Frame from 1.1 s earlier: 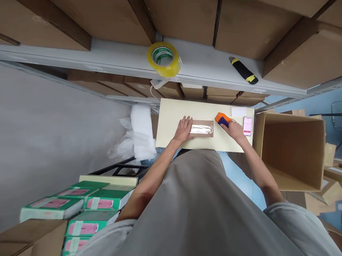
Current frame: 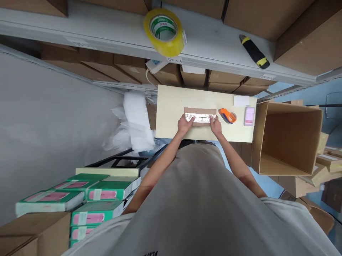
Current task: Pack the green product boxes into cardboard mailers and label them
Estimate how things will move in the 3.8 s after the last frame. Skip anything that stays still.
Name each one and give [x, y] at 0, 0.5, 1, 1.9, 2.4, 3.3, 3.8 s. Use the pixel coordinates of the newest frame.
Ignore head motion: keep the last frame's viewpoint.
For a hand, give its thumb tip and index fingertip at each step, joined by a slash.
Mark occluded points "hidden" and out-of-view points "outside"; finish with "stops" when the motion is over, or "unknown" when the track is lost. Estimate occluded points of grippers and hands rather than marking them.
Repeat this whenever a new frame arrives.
small brown cardboard mailer: [200, 117] [197, 111] [193, 113] stops
orange and blue tape dispenser: [228, 116] [228, 116] [227, 115] [228, 127] [229, 137] [232, 149] [229, 129]
left hand: [193, 117]/[189, 115] [185, 122]/[185, 114] [179, 126]/[175, 116] [227, 135]/[224, 133] [224, 149]/[220, 141] [224, 159]/[222, 156] [197, 140]/[196, 139]
right hand: [211, 116]/[215, 115] [210, 124]/[210, 119] [225, 122]/[228, 117] [230, 132]/[223, 132] [231, 142]/[229, 140] [232, 148]/[230, 146] [231, 134]/[233, 131]

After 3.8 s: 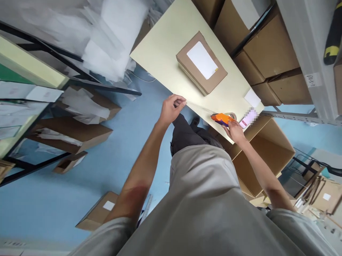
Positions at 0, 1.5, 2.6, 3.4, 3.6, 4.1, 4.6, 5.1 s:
small brown cardboard mailer: [201, 63] [209, 59] [207, 67] [217, 79] [218, 80] [210, 76] [209, 79] [207, 80]
orange and blue tape dispenser: [223, 119] [207, 112] [219, 99] [213, 116] [231, 108] [210, 108] [221, 110] [213, 111]
left hand: [186, 101]/[184, 102] [207, 76]/[195, 66] [191, 77]/[189, 58] [217, 77]/[214, 64] [218, 78]/[215, 65] [221, 93]/[219, 79] [210, 102]/[215, 88] [207, 103]/[214, 92]
right hand: [222, 126]/[225, 125] [208, 118]/[209, 117] [220, 105]/[218, 101] [213, 122]/[214, 118] [229, 114]/[231, 111] [211, 113]/[207, 110] [223, 118]/[220, 114] [211, 114]/[213, 115]

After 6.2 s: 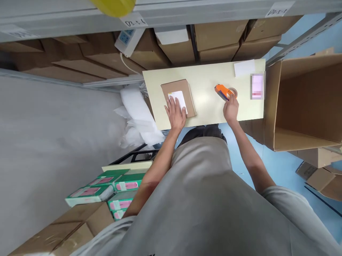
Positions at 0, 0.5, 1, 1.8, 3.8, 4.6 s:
small brown cardboard mailer: [178, 100] [177, 100] [179, 103] [191, 101] [200, 99] [198, 100]
orange and blue tape dispenser: [226, 92] [226, 92] [226, 92] [222, 78] outside outside
left hand: [186, 107]/[178, 98] [186, 107]/[176, 102] [191, 110]/[178, 107] [210, 88]/[211, 81] [187, 101]/[180, 98] [154, 58]/[150, 43]
right hand: [223, 100]/[225, 95] [192, 103]/[193, 104] unknown

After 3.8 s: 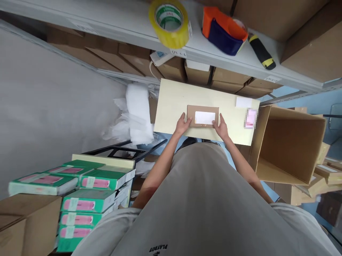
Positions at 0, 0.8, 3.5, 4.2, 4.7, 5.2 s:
white adhesive label: [244, 102] [244, 102] [226, 99] [226, 100] [223, 102] [212, 109]
left hand: [191, 115]/[186, 111] [182, 81]/[183, 71] [224, 92]/[223, 96] [223, 95]/[223, 99] [219, 96]/[211, 104] [203, 110]/[195, 102]
right hand: [213, 118]/[218, 112] [209, 86]/[207, 78] [232, 96]/[230, 100] [231, 97]/[232, 101] [238, 92]/[231, 102] [219, 114]/[216, 117]

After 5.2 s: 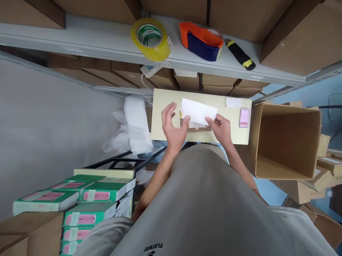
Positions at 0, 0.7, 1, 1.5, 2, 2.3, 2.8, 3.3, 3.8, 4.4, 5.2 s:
white adhesive label: [198, 112] [183, 118] [180, 120] [178, 121] [180, 122] [181, 121] [179, 124] [155, 118] [107, 140] [148, 117] [203, 138]
white label backing paper: hidden hidden hidden hidden hidden hidden hidden [171, 115] [124, 100] hidden hidden
left hand: [189, 115]/[182, 108] [182, 131]/[185, 120] [179, 132]/[183, 122] [178, 133]/[182, 123] [179, 133]/[182, 124] [181, 133]/[183, 124] [177, 137]/[178, 129] [143, 121]/[144, 124] [97, 145]/[102, 148] [134, 130]/[140, 132] [200, 151]/[199, 150]
right hand: [204, 117]/[204, 120] [181, 134]/[184, 131] [178, 136]/[182, 132] [177, 134]/[181, 132] [179, 135]/[182, 135] [180, 132]/[182, 133] [175, 131]/[176, 133] [180, 117]/[183, 119] [116, 95]/[126, 99] [151, 108]/[162, 118] [204, 129]/[206, 130]

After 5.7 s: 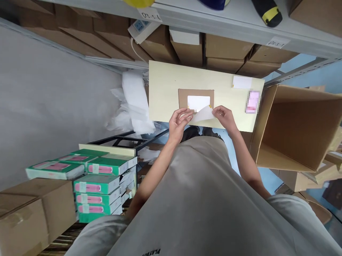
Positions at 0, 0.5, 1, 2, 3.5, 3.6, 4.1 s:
white adhesive label: [203, 114] [206, 111] [205, 113] [196, 98] [198, 103] stops
left hand: [192, 118]/[186, 111] [196, 115]/[193, 115] [198, 113]/[198, 115] [187, 97]/[185, 99] [189, 103]/[188, 103] stops
right hand: [211, 112]/[213, 113] [217, 113]/[217, 114] [211, 114]/[215, 116] [208, 99]/[209, 101] [207, 102]/[210, 106] [208, 102]/[210, 106] [205, 106]/[209, 106]

